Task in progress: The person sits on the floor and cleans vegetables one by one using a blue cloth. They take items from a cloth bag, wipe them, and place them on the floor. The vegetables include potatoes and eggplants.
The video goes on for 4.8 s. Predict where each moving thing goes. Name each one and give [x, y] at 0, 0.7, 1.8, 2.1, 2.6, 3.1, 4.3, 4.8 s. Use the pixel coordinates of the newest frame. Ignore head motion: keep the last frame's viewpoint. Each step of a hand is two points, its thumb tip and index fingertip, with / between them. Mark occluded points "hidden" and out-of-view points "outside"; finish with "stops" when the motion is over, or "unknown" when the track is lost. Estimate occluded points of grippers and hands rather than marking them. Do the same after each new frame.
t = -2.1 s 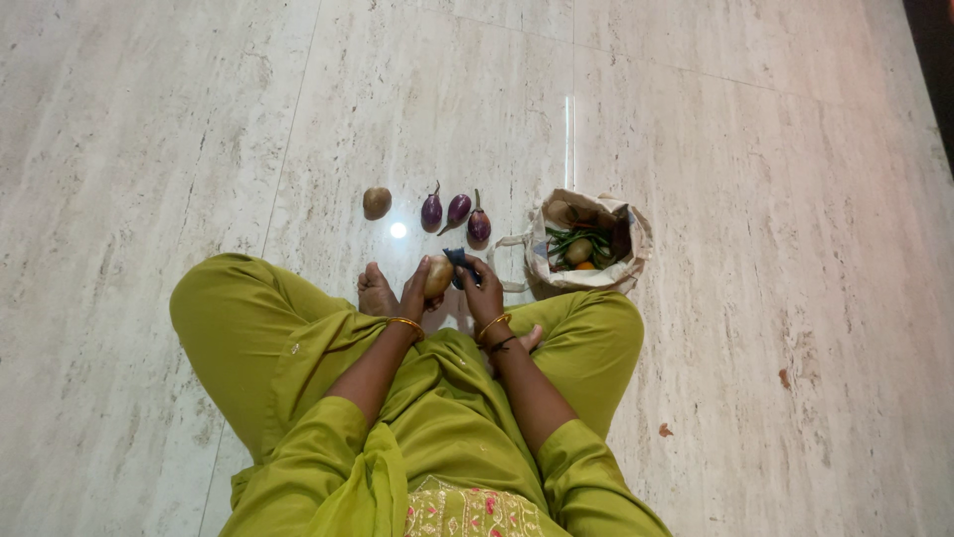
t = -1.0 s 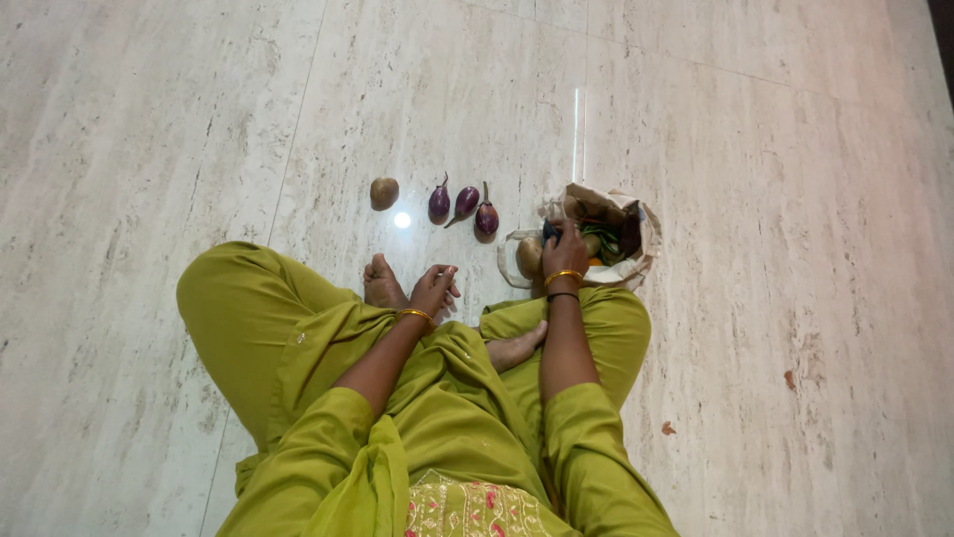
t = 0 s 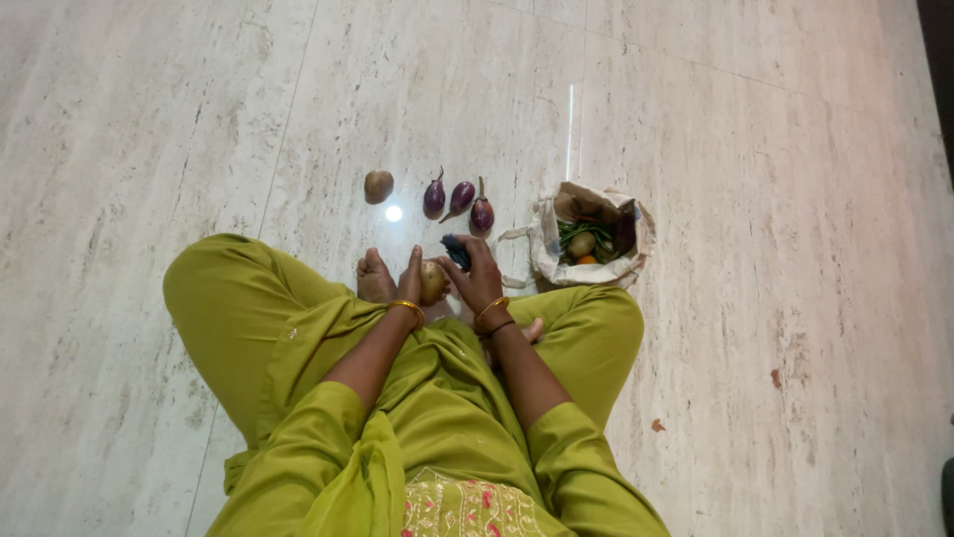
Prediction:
large oblong potato: [431, 280] [433, 273] [429, 253] [435, 271] [438, 266] [433, 267] [441, 268] [439, 278]
blue cloth: [456, 251] [437, 254] [419, 261] [442, 251] [457, 248] [446, 254] [458, 253] [444, 259]
left hand: [413, 246]/[442, 260] [417, 249]/[438, 261] [413, 249]/[428, 243] [421, 255]/[439, 255] [429, 250]/[445, 241] [424, 247]/[449, 260] [427, 257]/[442, 249] [426, 258]/[445, 250]
right hand: [442, 259]/[453, 239] [447, 263]/[438, 244] [429, 281]/[423, 264] [443, 260]/[440, 247] [456, 255]/[457, 243] [448, 259]/[449, 248] [452, 258]/[453, 245] [446, 266]/[441, 252]

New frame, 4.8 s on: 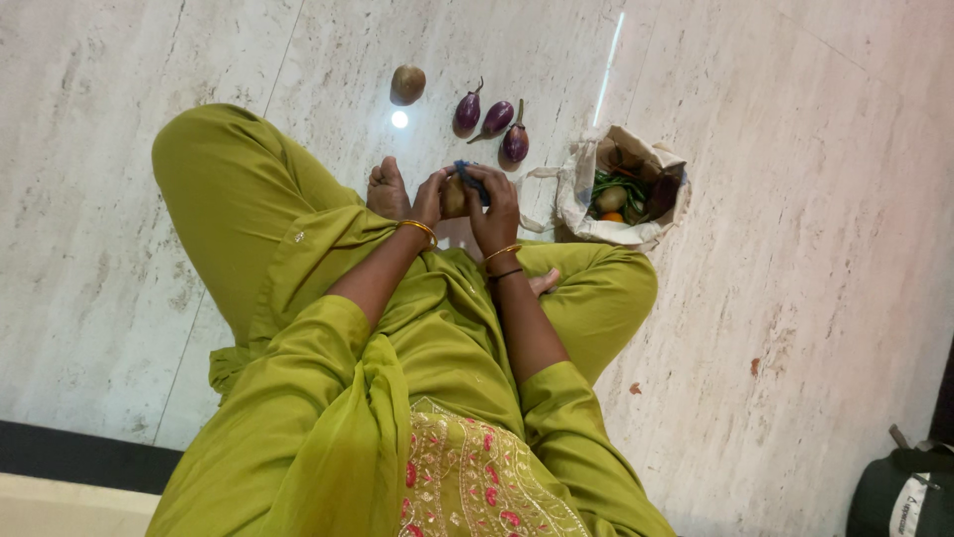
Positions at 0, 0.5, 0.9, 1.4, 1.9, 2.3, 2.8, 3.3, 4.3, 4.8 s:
large oblong potato: [453, 195] [446, 176] [446, 186] [451, 187] [449, 181] [460, 192] [398, 77] [390, 75] [406, 97] [406, 97]
blue cloth: [470, 179] [452, 176] [457, 174] [467, 180] [474, 180] [478, 174] [492, 177] [500, 179] [634, 198] [625, 193]
left hand: [440, 168]/[462, 164] [431, 166]/[451, 164] [435, 162]/[452, 157] [442, 164]/[451, 155] [439, 159]/[453, 158] [454, 167]/[465, 164] [408, 92]/[392, 54] [397, 112]/[381, 54] outside unknown
right hand: [470, 188]/[469, 171] [462, 201]/[451, 180] [458, 199]/[450, 172] [466, 193]/[463, 170] [470, 189]/[469, 168] [479, 183]/[477, 161] [490, 181]/[492, 166] [500, 182]/[503, 169] [622, 192]/[637, 185] [607, 198]/[623, 184]

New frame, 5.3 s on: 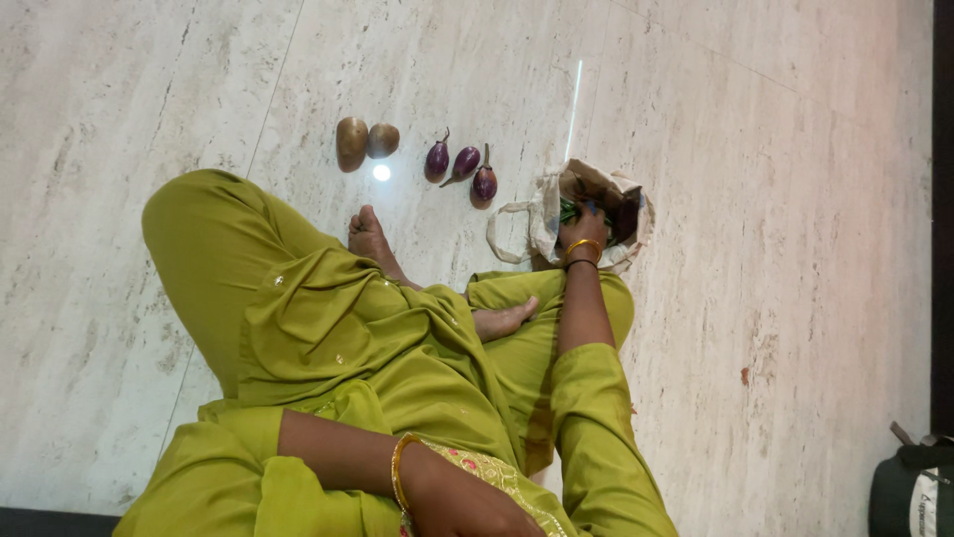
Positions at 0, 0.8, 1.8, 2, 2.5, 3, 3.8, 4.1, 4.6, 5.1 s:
small brown potato: hidden [538, 218] [432, 245] [410, 251] [410, 246] [417, 240] [429, 248] [413, 230] [407, 237] [407, 239]
blue cloth: [586, 209] [553, 204] [417, 242] [422, 235] [424, 238] [436, 231] [444, 221] [428, 225] [419, 234] [420, 234]
left hand: outside [421, 225]/[434, 229] [395, 208]/[410, 225] [403, 209]/[416, 223] [404, 209]/[420, 227] [412, 211]/[420, 228] [429, 219]/[432, 244] [409, 204]/[410, 214] [404, 208]/[413, 213] [407, 207]/[414, 222]
right hand: [560, 221]/[578, 204] [560, 215]/[555, 193] [419, 250]/[415, 223] [427, 243]/[422, 222] [430, 239]/[426, 221] [434, 238]/[431, 215] [449, 229]/[449, 211] [433, 236]/[431, 218] [426, 244]/[422, 223] [429, 244]/[425, 224]

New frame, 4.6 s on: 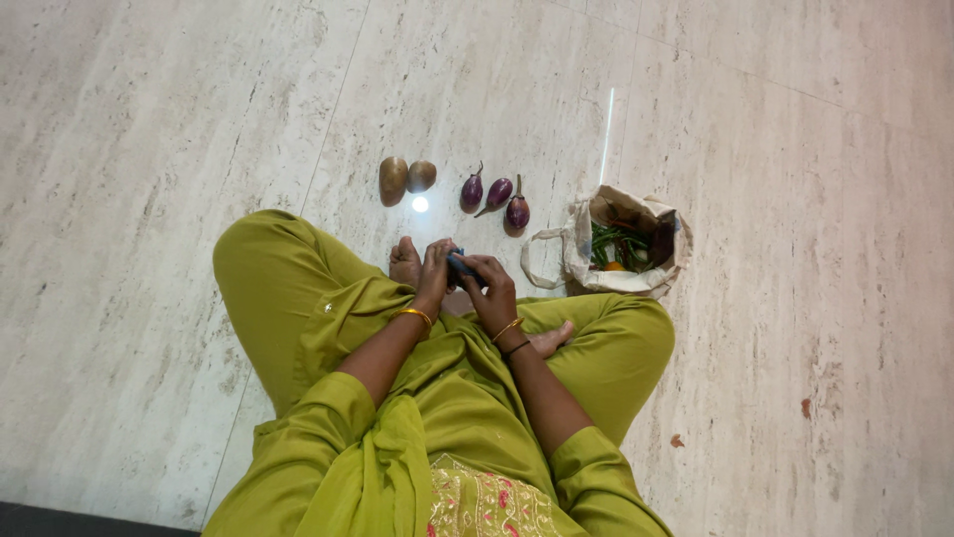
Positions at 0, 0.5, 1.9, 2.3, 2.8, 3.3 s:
blue cloth: [459, 265] [460, 266] [474, 262] [486, 258] [484, 256] [469, 264]
left hand: [447, 243]/[457, 247] [450, 242]/[457, 256] [455, 245]/[459, 263] [453, 242]/[465, 264] [470, 256]/[457, 258] [441, 245]/[455, 252]
right hand: [466, 275]/[462, 255] [469, 275]/[464, 256] [473, 269]/[473, 256] [483, 261]/[483, 250] [481, 262]/[480, 253] [471, 275]/[470, 262]

